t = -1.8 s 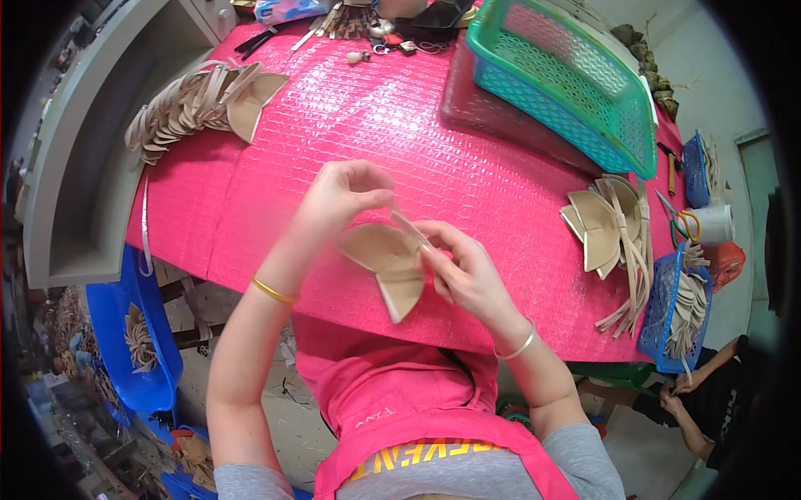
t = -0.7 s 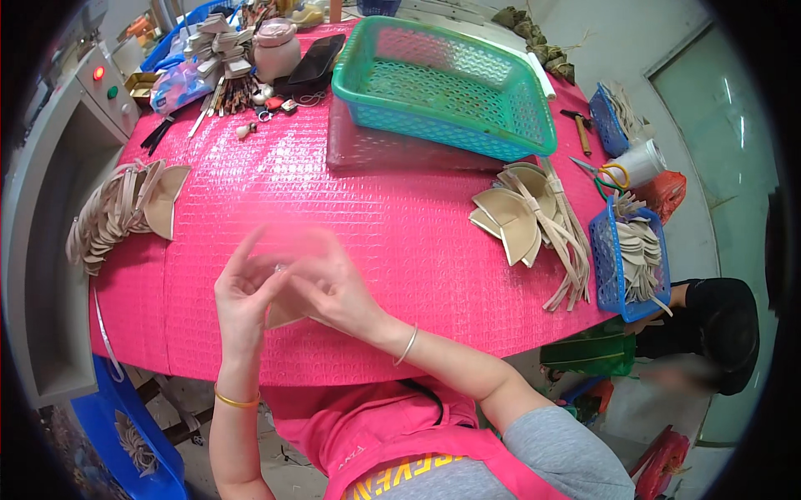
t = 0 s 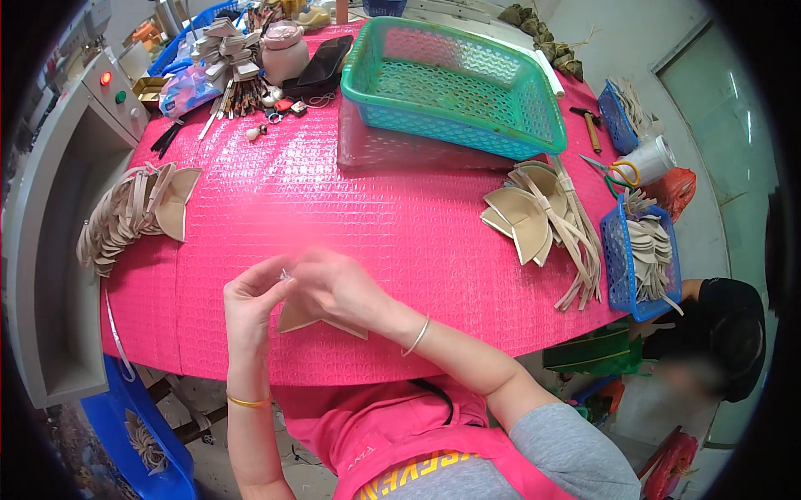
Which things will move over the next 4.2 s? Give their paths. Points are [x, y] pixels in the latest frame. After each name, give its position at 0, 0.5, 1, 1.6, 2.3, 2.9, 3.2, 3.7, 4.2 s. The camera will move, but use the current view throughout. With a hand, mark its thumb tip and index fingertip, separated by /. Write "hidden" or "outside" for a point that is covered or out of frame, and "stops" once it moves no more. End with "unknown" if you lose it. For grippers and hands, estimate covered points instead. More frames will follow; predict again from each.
beige shoe heel piece with buckle strap: [305, 312] [309, 311] [305, 309] [307, 314] [296, 303] [315, 276] [326, 277] [319, 284] [325, 288]
left hand: [290, 282]/[286, 258] [280, 285]/[275, 263] [293, 278]/[288, 253] [291, 284]/[294, 260] [285, 270]/[288, 252] [357, 272]/[365, 258] [366, 275]/[383, 268] [360, 277]/[373, 270] [354, 292]/[378, 288]
right hand: [296, 283]/[296, 277] [295, 282]/[295, 279] [315, 282]/[306, 271] [316, 288]/[309, 278] [314, 281]/[310, 282] [376, 231]/[367, 223] [392, 302]/[385, 292] [393, 318]/[381, 310] [376, 271]/[376, 275]

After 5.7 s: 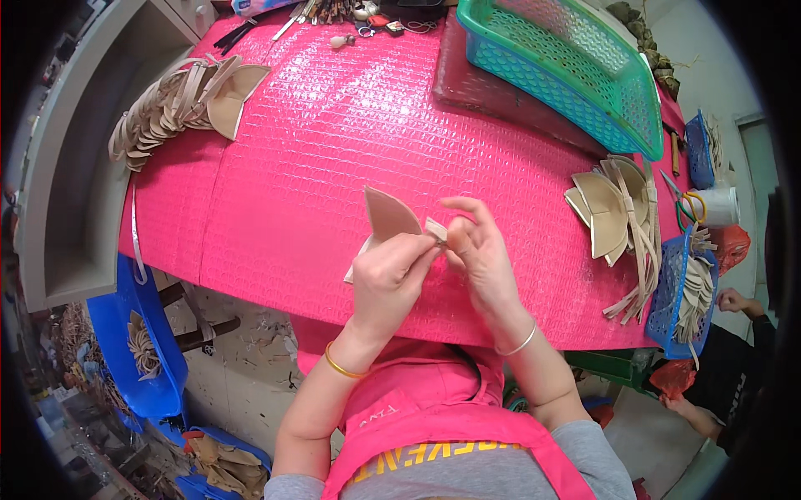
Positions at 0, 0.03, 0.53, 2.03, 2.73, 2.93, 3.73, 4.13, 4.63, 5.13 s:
beige shoe heel piece with buckle strap: [393, 225] [393, 226] [387, 237] [237, 108] stops
beige shoe heel piece with buckle strap: [602, 212] [602, 212] [602, 212] [357, 249] [385, 255] [383, 260] [374, 252] [380, 255] [383, 254] [394, 251]
left hand: [433, 246]/[432, 237] [431, 246]/[431, 238] [372, 190]/[368, 174] [337, 188]/[336, 182] [378, 221]/[381, 199] [378, 225]/[383, 201] [372, 209]/[368, 191] [380, 225]/[375, 201] [355, 204]/[354, 186] [390, 218]/[402, 214]
right hand: [449, 226]/[446, 235] [445, 224]/[439, 231] [423, 174]/[408, 175] [489, 326]/[468, 311] [409, 205]/[392, 204] [396, 207]/[385, 214] [391, 223]/[380, 219] [394, 216]/[385, 210] [382, 213]/[376, 206] [408, 221]/[401, 198]

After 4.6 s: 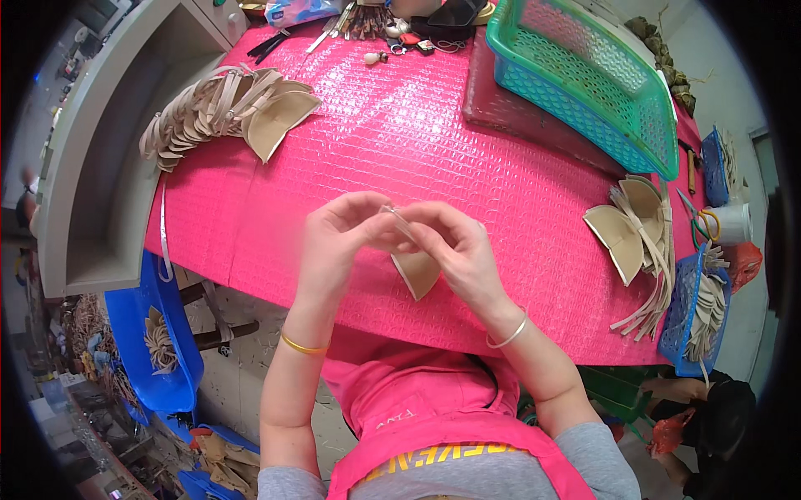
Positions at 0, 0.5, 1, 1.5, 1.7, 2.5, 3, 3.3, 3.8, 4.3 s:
beige shoe heel piece with buckle strap: [417, 266] [428, 263] [417, 221] [410, 219] [407, 223] [402, 227] [390, 239] [375, 232] [385, 232] [383, 237]
left hand: [389, 218]/[389, 201] [422, 233]/[432, 229] [444, 230]/[466, 223] [438, 232]/[458, 225] [436, 233]/[457, 228] [419, 246]/[447, 251] [417, 267]/[438, 259] [412, 266]/[416, 239] [422, 264]/[424, 249] [418, 257]/[420, 244]
right hand: [415, 227]/[409, 221] [439, 237]/[433, 214] [476, 275]/[458, 261] [460, 294]/[452, 280] [461, 282]/[455, 266] [453, 272]/[446, 260] [447, 280]/[439, 268] [441, 257]/[438, 259] [440, 260]/[452, 268] [430, 244]/[437, 244]

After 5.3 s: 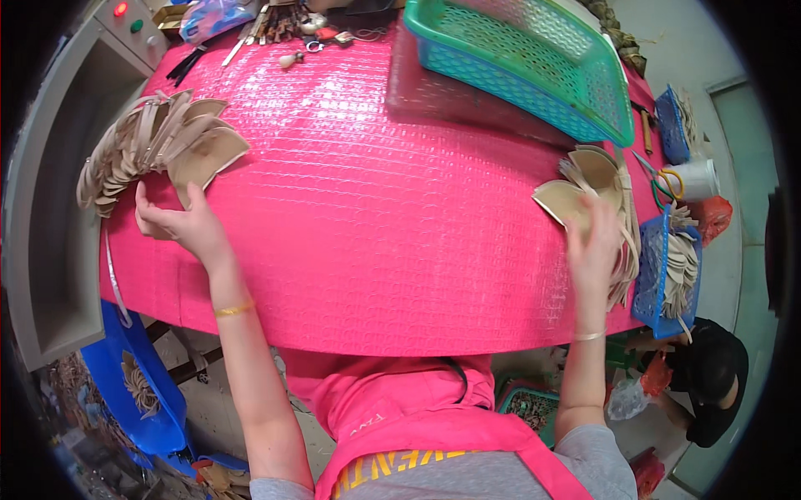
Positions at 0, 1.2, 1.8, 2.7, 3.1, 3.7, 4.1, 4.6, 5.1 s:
beige shoe heel piece with buckle strap: [566, 206] [319, 326] [317, 307] [324, 288] [328, 311] [287, 272] [282, 279] [288, 282] [271, 279]
left hand: [191, 178]/[149, 180] [304, 229]/[291, 238] [317, 242]/[327, 227] [323, 231]/[332, 212] [349, 253]/[368, 249] [348, 262]/[376, 247] [343, 274]/[368, 250] [348, 292]/[369, 287] [334, 287]/[341, 262]
right hand: [572, 217]/[583, 198] [506, 381]/[490, 377] [335, 246]/[331, 256] [341, 234]/[330, 230] [361, 262]/[354, 234] [399, 313]/[372, 308] [387, 318]/[363, 308] [368, 264]/[368, 260] [363, 265]/[348, 258]

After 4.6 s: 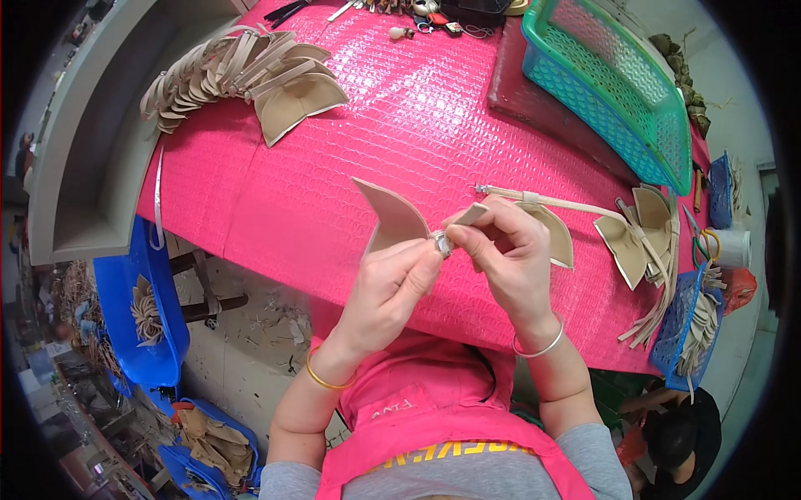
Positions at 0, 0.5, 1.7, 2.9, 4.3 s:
beige shoe heel piece with buckle strap: [396, 222] [367, 219] [353, 228] [293, 105] [293, 105]
beige shoe heel piece with buckle strap: [541, 227] [541, 227] [541, 227] [391, 255] [402, 254]
left hand: [434, 254]/[447, 256] [410, 251]/[421, 229] [400, 250]/[399, 241] [376, 219]/[375, 221] [412, 201]/[406, 184]
right hand: [454, 234]/[454, 230] [450, 233]/[436, 223] [393, 210]/[391, 212] [540, 300]/[533, 286] [418, 201]/[401, 201]

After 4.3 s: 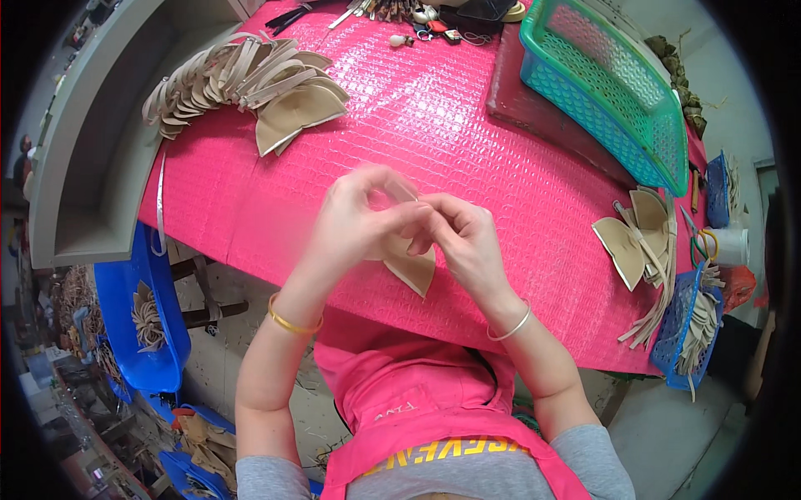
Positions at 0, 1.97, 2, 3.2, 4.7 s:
beige shoe heel piece with buckle strap: [408, 259] [421, 210] [420, 207] [423, 222] [329, 75]
left hand: [416, 207]/[411, 191] [460, 238]/[464, 213] [457, 234]/[461, 207] [460, 248]/[464, 229] [280, 86]/[259, 85]
right hand: [422, 208]/[405, 208] [489, 234]/[487, 239] [486, 238]/[485, 244] [481, 239]/[486, 251] [638, 238]/[647, 229]

